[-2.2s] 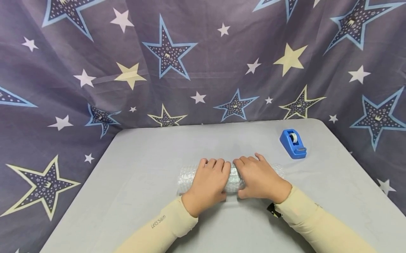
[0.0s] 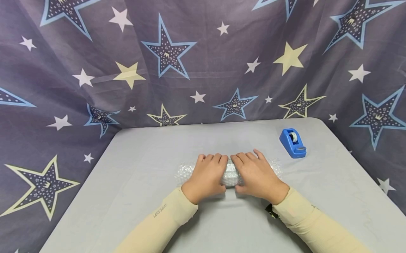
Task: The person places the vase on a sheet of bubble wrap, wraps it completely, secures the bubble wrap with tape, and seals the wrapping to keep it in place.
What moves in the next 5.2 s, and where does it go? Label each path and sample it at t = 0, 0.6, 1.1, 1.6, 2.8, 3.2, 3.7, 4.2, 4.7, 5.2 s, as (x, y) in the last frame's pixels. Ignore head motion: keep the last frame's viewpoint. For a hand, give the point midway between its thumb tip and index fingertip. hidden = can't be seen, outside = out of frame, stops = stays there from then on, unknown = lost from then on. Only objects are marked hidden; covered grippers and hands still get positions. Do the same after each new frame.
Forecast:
left hand: (219, 173) (215, 172) (215, 175) (216, 181) (219, 178) (218, 176) (218, 173) (218, 174) (216, 173) (215, 174)
right hand: (228, 171) (228, 170) (229, 173) (230, 179) (229, 174) stops

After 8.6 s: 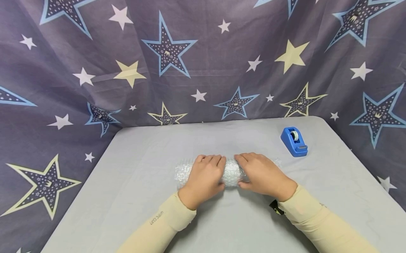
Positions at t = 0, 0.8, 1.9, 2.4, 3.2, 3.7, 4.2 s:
right hand: (231, 169) (233, 176) (230, 169) (230, 169) (232, 162) (235, 159) (278, 133)

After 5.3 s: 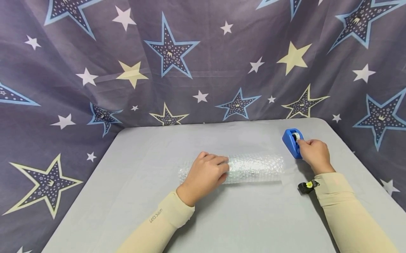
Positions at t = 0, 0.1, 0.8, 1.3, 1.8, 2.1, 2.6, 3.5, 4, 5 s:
strip of clear tape: hidden hidden hidden hidden hidden hidden (299, 141) (300, 146) (301, 149) (303, 152)
right hand: (295, 143) (296, 143) (296, 142) (297, 143) (297, 143) (297, 144) (297, 142) (297, 146) (297, 149) (296, 154)

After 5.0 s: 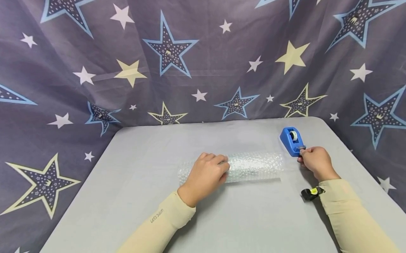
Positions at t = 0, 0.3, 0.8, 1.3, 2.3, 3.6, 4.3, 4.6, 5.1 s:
strip of clear tape: (301, 150) (301, 151) (293, 145) (252, 156) (241, 167) (244, 158) (237, 165) (234, 166) (233, 166)
left hand: (219, 170) (219, 170) (220, 170) (220, 170) (220, 168) (228, 164) stops
right hand: (295, 153) (296, 153) (287, 147) (247, 155) (238, 169) (240, 161) (234, 167) (231, 168) (230, 168)

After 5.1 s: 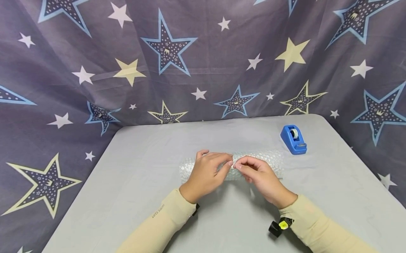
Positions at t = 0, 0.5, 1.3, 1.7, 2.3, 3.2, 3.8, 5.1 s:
left hand: (227, 163) (226, 162) (223, 162) (222, 164) (221, 166) (222, 167) (223, 167) (208, 156)
right hand: (230, 166) (230, 168) (235, 171) (235, 172) (236, 173) (238, 174) (240, 172) (237, 175)

